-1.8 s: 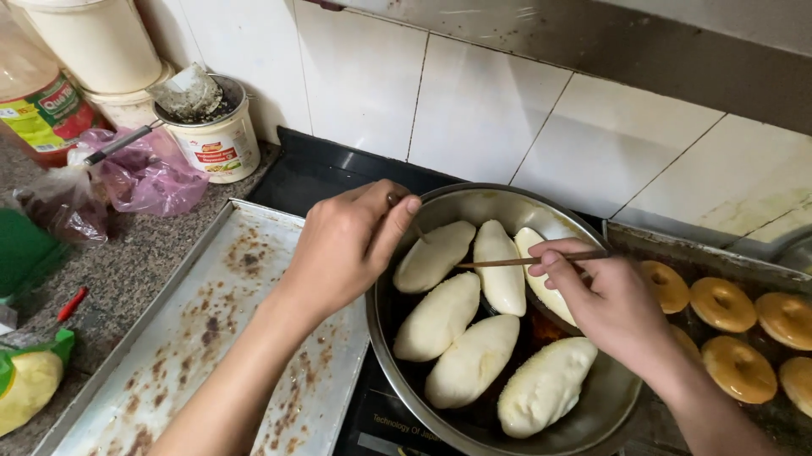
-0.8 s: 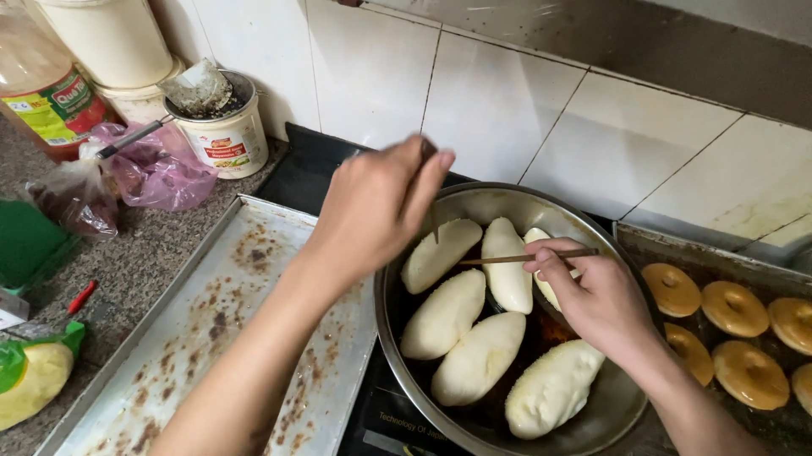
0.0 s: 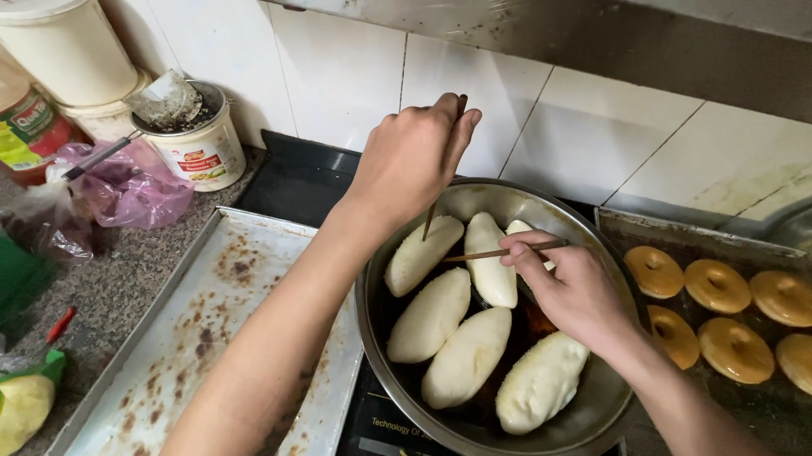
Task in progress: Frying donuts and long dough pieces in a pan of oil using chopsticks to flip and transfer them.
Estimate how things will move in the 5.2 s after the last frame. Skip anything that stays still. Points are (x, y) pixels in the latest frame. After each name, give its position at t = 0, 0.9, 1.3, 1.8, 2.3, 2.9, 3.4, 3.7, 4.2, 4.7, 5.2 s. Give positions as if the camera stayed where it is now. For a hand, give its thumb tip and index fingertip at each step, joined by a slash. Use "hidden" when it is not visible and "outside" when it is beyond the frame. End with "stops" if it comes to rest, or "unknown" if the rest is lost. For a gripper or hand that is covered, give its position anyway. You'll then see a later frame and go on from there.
wooden chopstick: (440, 177) (451, 135) (474, 156) (476, 158) (421, 155) (437, 192) (396, 276) (466, 383) (468, 396) (451, 373) (444, 368)
wooden chopstick: (505, 252) (510, 253) (504, 250) (507, 249) (507, 256) (521, 268) (621, 312) (626, 372) (603, 398) (587, 376) (547, 359)
long oval dough piece: (424, 255) (428, 256) (426, 264) (429, 263) (428, 267) (429, 281) (478, 306) stops
left hand: (470, 113)/(452, 136) (460, 144)/(445, 156) (478, 169)/(464, 174) (481, 168)/(468, 172) (433, 162)/(417, 176) (448, 192)/(431, 205) (394, 269)/(388, 267) (464, 374)/(447, 371) (459, 390)/(453, 378) (441, 373)/(437, 360) (440, 366)/(431, 355)
right hand: (516, 245)/(500, 251) (522, 249)/(504, 254) (514, 241)/(500, 250) (518, 240)/(503, 247) (522, 251)/(504, 254) (537, 267)/(516, 262) (650, 320)/(614, 318) (656, 393)/(625, 353) (629, 407)/(594, 386) (604, 378)/(573, 369) (556, 360)/(533, 354)

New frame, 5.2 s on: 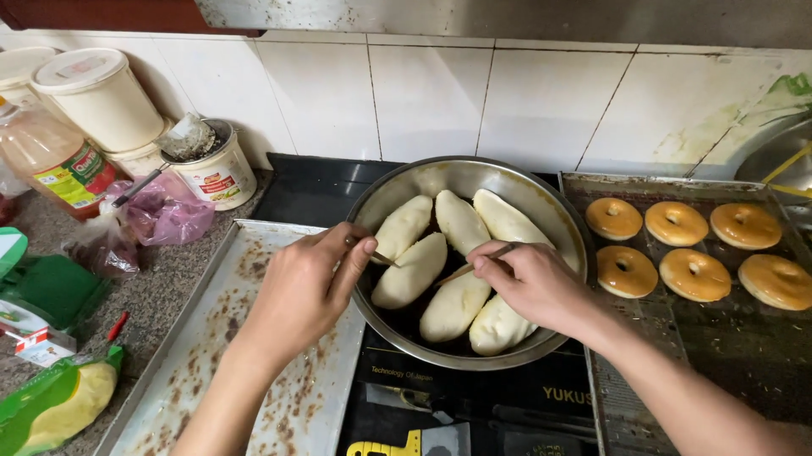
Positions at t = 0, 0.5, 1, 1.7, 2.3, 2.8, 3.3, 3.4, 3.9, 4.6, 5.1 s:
wooden chopstick: (374, 253) (377, 239) (423, 203) (412, 217) (405, 230) (405, 243) (411, 239) (415, 247) (417, 227) (427, 273) (750, 427)
wooden chopstick: (476, 263) (473, 255) (475, 250) (475, 249) (477, 254) (489, 251) (554, 223) (563, 230) (600, 242) (639, 272) outside
left hand: (366, 246)/(368, 250) (374, 225)/(371, 230) (437, 204)/(417, 217) (424, 192)/(405, 206) (406, 207)/(397, 220) (411, 233)/(402, 239) (412, 231)/(402, 237) (417, 238)/(399, 250) (407, 230)/(411, 226) (418, 291)/(425, 271) outside
right hand: (479, 260)/(468, 264) (481, 248)/(468, 250) (481, 240)/(467, 245) (483, 241)/(468, 244) (483, 245)/(471, 253) (494, 241)/(483, 248) (572, 218)/(556, 214) (578, 226)/(562, 225) (614, 241)/(596, 245) (642, 280)/(629, 261) outside

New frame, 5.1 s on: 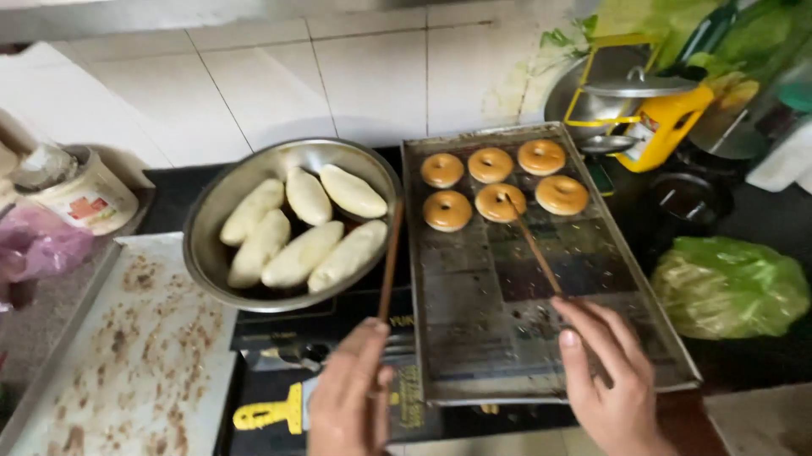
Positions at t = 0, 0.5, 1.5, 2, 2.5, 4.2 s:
wooden chopstick: (390, 266) (511, 353) hidden hidden hidden hidden
wooden chopstick: (539, 260) (514, 346) hidden hidden hidden hidden
left hand: (388, 371)/(386, 329) (522, 443)/(524, 407) outside unknown
right hand: (562, 334)/(552, 304) (534, 432)/(521, 388) outside outside outside unknown

